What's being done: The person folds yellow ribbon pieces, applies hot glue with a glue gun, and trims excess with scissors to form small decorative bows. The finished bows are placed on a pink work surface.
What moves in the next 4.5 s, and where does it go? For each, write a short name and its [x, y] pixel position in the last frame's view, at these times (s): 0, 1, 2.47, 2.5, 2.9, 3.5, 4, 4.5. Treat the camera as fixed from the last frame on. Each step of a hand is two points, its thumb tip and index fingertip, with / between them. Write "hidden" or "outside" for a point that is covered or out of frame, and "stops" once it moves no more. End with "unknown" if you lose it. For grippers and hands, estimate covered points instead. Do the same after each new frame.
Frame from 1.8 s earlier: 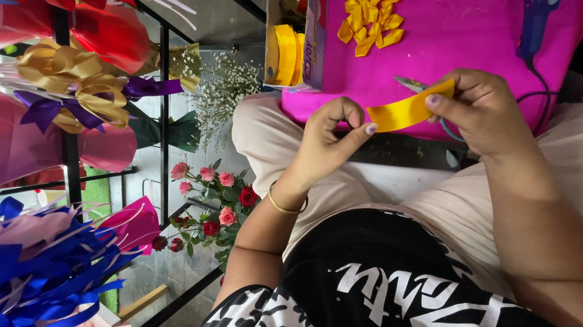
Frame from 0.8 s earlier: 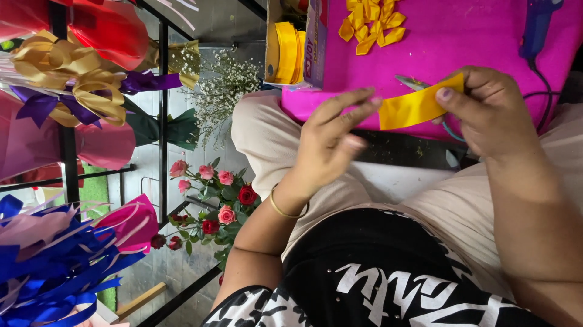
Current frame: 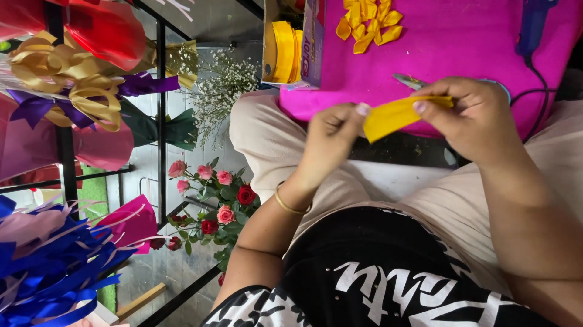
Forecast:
yellow ribbon piece: [403, 113] [391, 134] [397, 127] [397, 127] [399, 123] [401, 133] [395, 126] [398, 128]
left hand: [365, 109]/[365, 130] [386, 123]/[392, 125] [390, 123]/[394, 122] [390, 123]/[394, 121] [389, 118]/[393, 114] [392, 120]/[395, 112] [389, 120]/[395, 111] [390, 124]/[396, 116]
right hand: [416, 107]/[414, 101] [424, 121]/[398, 122] [404, 115]/[400, 110] [403, 116]/[400, 110] [409, 108]/[412, 96] [408, 116]/[400, 117] [398, 126]/[391, 110] [406, 124]/[407, 118]

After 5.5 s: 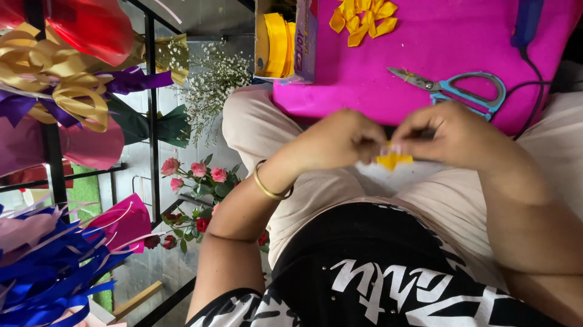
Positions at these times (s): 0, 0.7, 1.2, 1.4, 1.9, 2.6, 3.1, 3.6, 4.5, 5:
yellow ribbon piece: [393, 158] [388, 118] [390, 126] [401, 132] [371, 112] [358, 109] [361, 109] [358, 107] [351, 106] [369, 120]
blue hot glue gun: [528, 15] [528, 15] [528, 15] [532, 7] [452, 82] [428, 115] [433, 115] [436, 115] [454, 102] [523, 3]
left hand: [381, 153]/[384, 153] [379, 128]/[381, 110] [374, 133]/[377, 127] [381, 137]/[389, 132] [353, 122]/[364, 119] [347, 120]/[351, 114] [348, 121]/[353, 115] [346, 118]/[352, 112] [336, 119]/[340, 113] [364, 125]/[355, 92]
right hand: [394, 148]/[390, 143] [396, 126]/[404, 131] [519, 37]/[559, 34] [504, 1]/outside [511, 89]/[466, 100] [433, 134]/[459, 123] [430, 131]/[463, 118] [429, 133]/[467, 125] [449, 118]/[471, 104] outside

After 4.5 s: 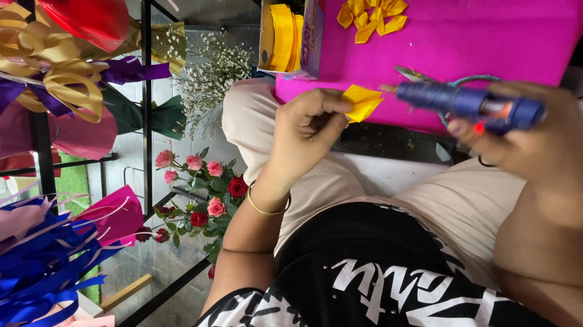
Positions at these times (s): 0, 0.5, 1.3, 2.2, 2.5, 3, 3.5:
yellow ribbon piece: [362, 103] [379, 117] [397, 125] [395, 140] [390, 146] [396, 134] [396, 129]
blue hot glue gun: [469, 103] [532, 6] [522, 18] stops
left hand: [345, 115]/[350, 108] [373, 122]/[365, 88] [395, 133]/[393, 110] [392, 132]/[396, 113] [394, 128]/[394, 130] [343, 101]/[348, 96] [393, 140]/[391, 142]
right hand: [457, 119]/[480, 105] [513, 1]/[532, 2] [412, 116]/[410, 121] [401, 133]/[402, 131] [397, 135]/[400, 135] [409, 126]/[410, 125] [411, 132]/[406, 100]

